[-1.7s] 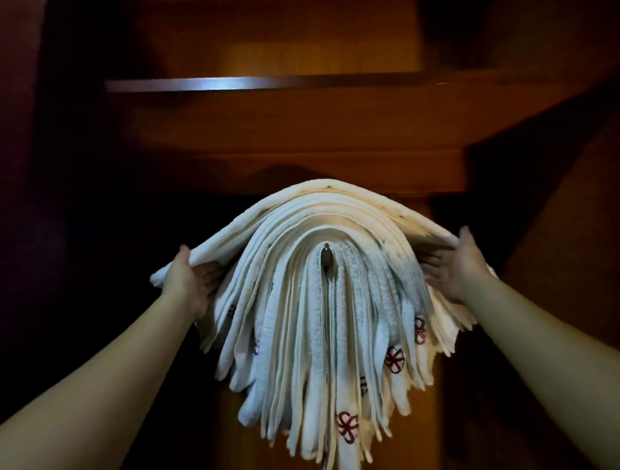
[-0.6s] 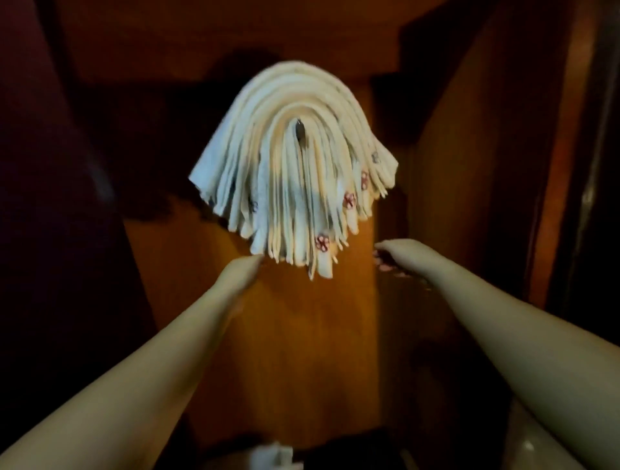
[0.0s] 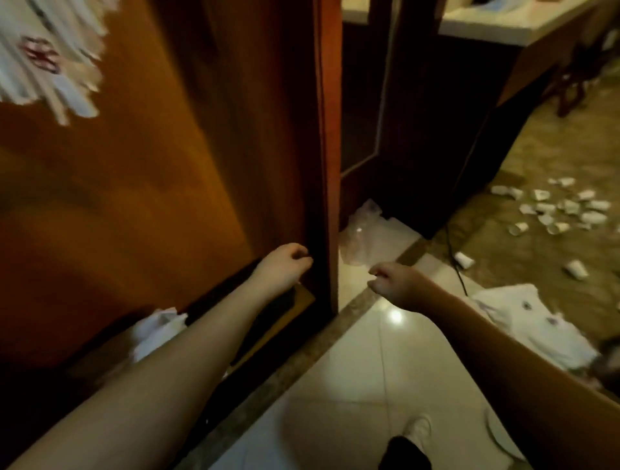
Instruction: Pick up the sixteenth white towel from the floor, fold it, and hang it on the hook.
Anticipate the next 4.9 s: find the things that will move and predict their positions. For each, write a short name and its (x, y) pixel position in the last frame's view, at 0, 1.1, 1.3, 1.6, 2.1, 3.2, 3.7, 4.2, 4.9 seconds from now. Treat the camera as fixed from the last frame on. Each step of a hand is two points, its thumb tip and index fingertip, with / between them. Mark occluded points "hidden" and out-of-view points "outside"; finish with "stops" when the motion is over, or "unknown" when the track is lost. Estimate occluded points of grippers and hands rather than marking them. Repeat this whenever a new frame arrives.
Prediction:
white towel with flower logo: (509, 305) (509, 305) (509, 305) (509, 305) (501, 308) (541, 259) (544, 205) (569, 164) (489, 204)
left hand: (313, 255)/(308, 247) (506, 251)/(500, 253) (495, 251)/(490, 255) (479, 275)/(475, 278) (473, 311)/(465, 309) (538, 246)/(543, 247) (588, 163)/(590, 167) (589, 114)/(595, 103) outside/(607, 75)
right hand: (368, 282)/(369, 273) (548, 301)/(545, 309) (536, 298)/(533, 305) (511, 309)/(509, 315) (487, 309)/(488, 302) (542, 255)/(546, 256) (591, 178)/(593, 168) outside (619, 47)/(578, 63)

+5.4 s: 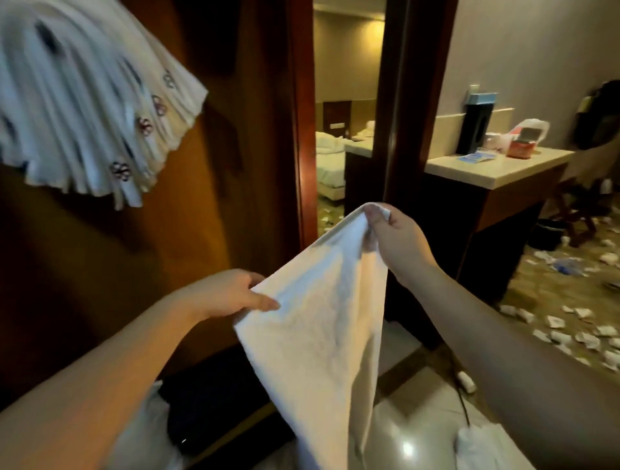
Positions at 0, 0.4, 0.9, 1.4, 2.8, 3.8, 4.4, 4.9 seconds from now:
white towel with flower logo: (327, 344) (238, 367) (92, 395) outside outside outside outside outside
left hand: (280, 304)/(279, 296) (84, 369)/(73, 376) outside outside outside outside outside outside
right hand: (367, 202)/(357, 209) (280, 191)/(278, 198) (219, 205)/(249, 217) (141, 318)/(109, 326) (77, 360)/(67, 382) (96, 348)/(77, 360) (111, 301)/(83, 325) (30, 426)/(72, 391)

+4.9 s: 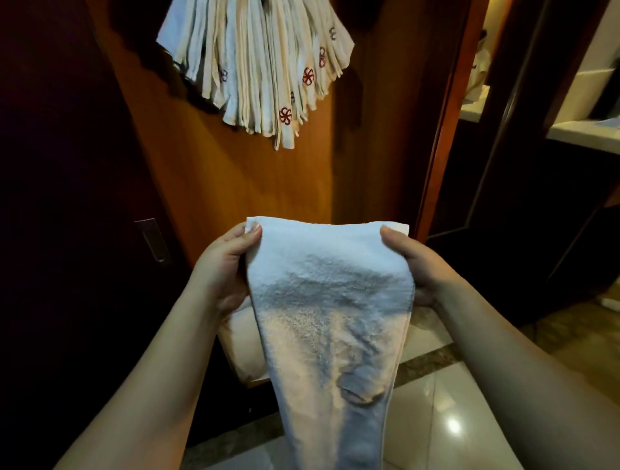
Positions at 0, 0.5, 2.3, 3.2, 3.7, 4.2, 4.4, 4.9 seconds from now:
white towel with flower logo: (331, 339) (307, 338) (321, 353) (357, 329) (319, 278) (324, 264) (329, 266) (328, 268)
left hand: (262, 230)/(275, 225) (260, 243)/(274, 248) (293, 278)/(331, 271) (352, 271)/(358, 270) (307, 179)/(324, 176) (305, 153)/(319, 152) (302, 150)/(312, 151) (306, 143)/(302, 150)
right hand: (380, 238)/(351, 243) (359, 251)/(339, 260) (336, 265)/(314, 276) (391, 185)/(353, 215) (367, 262)/(344, 271) (366, 257)/(354, 267) (376, 248)/(357, 256) (356, 268)/(355, 269)

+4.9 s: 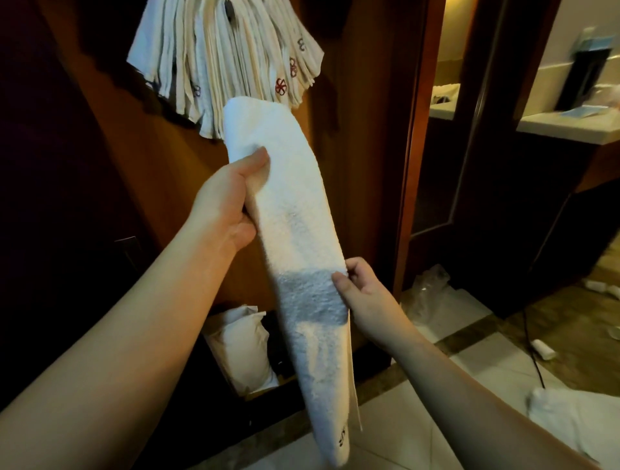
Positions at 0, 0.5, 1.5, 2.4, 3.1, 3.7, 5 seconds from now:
white towel with flower logo: (305, 271) (307, 289) (317, 303) (337, 132) (370, 130) (351, 155) (283, 138)
left hand: (273, 153)/(271, 160) (265, 167)/(265, 173) (274, 251)/(286, 264) (307, 252)/(286, 214) (194, 260)/(175, 253) (199, 284)/(221, 273) (242, 270)/(268, 267)
right hand: (333, 269)/(332, 270) (323, 300)/(310, 297) (313, 279)/(294, 279) (328, 133)/(334, 137) (391, 116)/(404, 118) (378, 143)/(384, 139) (280, 115)/(272, 131)

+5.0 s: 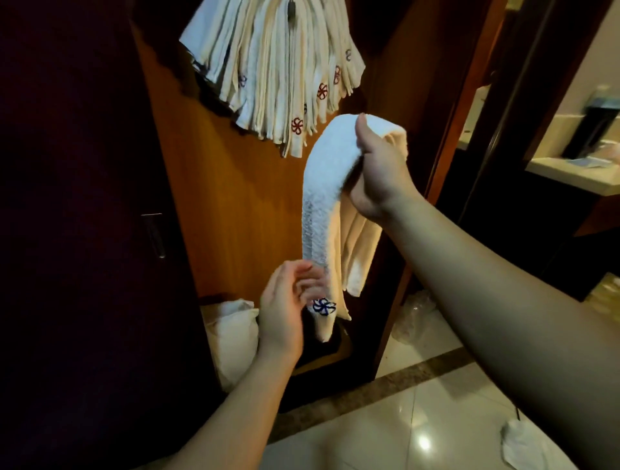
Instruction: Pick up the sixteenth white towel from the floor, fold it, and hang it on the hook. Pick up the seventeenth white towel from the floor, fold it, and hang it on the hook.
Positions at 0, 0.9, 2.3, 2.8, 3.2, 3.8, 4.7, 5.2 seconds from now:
white towel with flower logo: (349, 141) (321, 82) outside outside outside outside (223, 35) hidden
left hand: (290, 261)/(312, 262) (270, 95)/(278, 106) outside outside outside (217, 28)/(204, 48) (329, 218)/(320, 204) (432, 345)/(423, 335)
right hand: (354, 119)/(336, 133) (364, 73)/(356, 85) outside outside (358, 21)/(348, 26) (351, 68)/(348, 75) (368, 229)/(369, 218) (465, 389)/(464, 388)

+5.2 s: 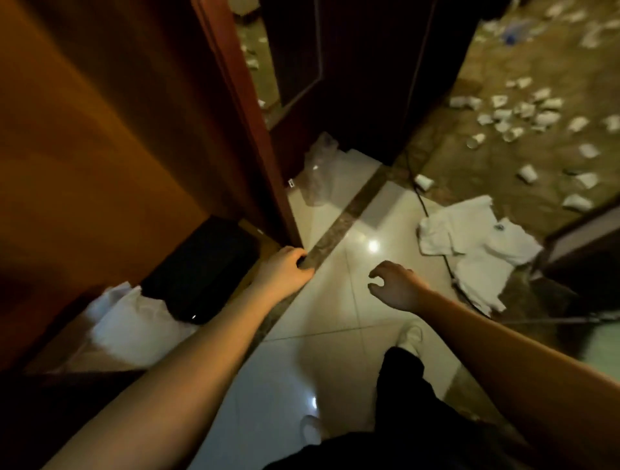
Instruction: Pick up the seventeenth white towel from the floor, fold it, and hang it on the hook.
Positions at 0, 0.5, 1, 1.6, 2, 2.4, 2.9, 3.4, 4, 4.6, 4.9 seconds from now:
white towel with flower logo: (494, 264) (494, 264) (494, 264) (497, 265) (499, 261) (525, 246) (546, 193) (451, 160) (251, 214) (138, 314) (82, 337)
left hand: (316, 266)/(306, 250) (457, 224)/(450, 222) (463, 247)/(458, 249) (468, 281)/(464, 281) (479, 272)/(478, 273) (534, 247)/(527, 233) (603, 131)/(600, 136) (501, 72)/(480, 89) (133, 167)/(133, 172) outside outside
right hand: (368, 285)/(368, 277) (514, 268)/(519, 277) (497, 286)/(497, 292) (467, 297)/(480, 302) (487, 289)/(490, 293) (542, 234)/(542, 236) (609, 129)/(613, 120) (553, 49)/(541, 41) (291, 58)/(287, 85) (119, 31)/(145, 64) (122, 62)/(159, 108)

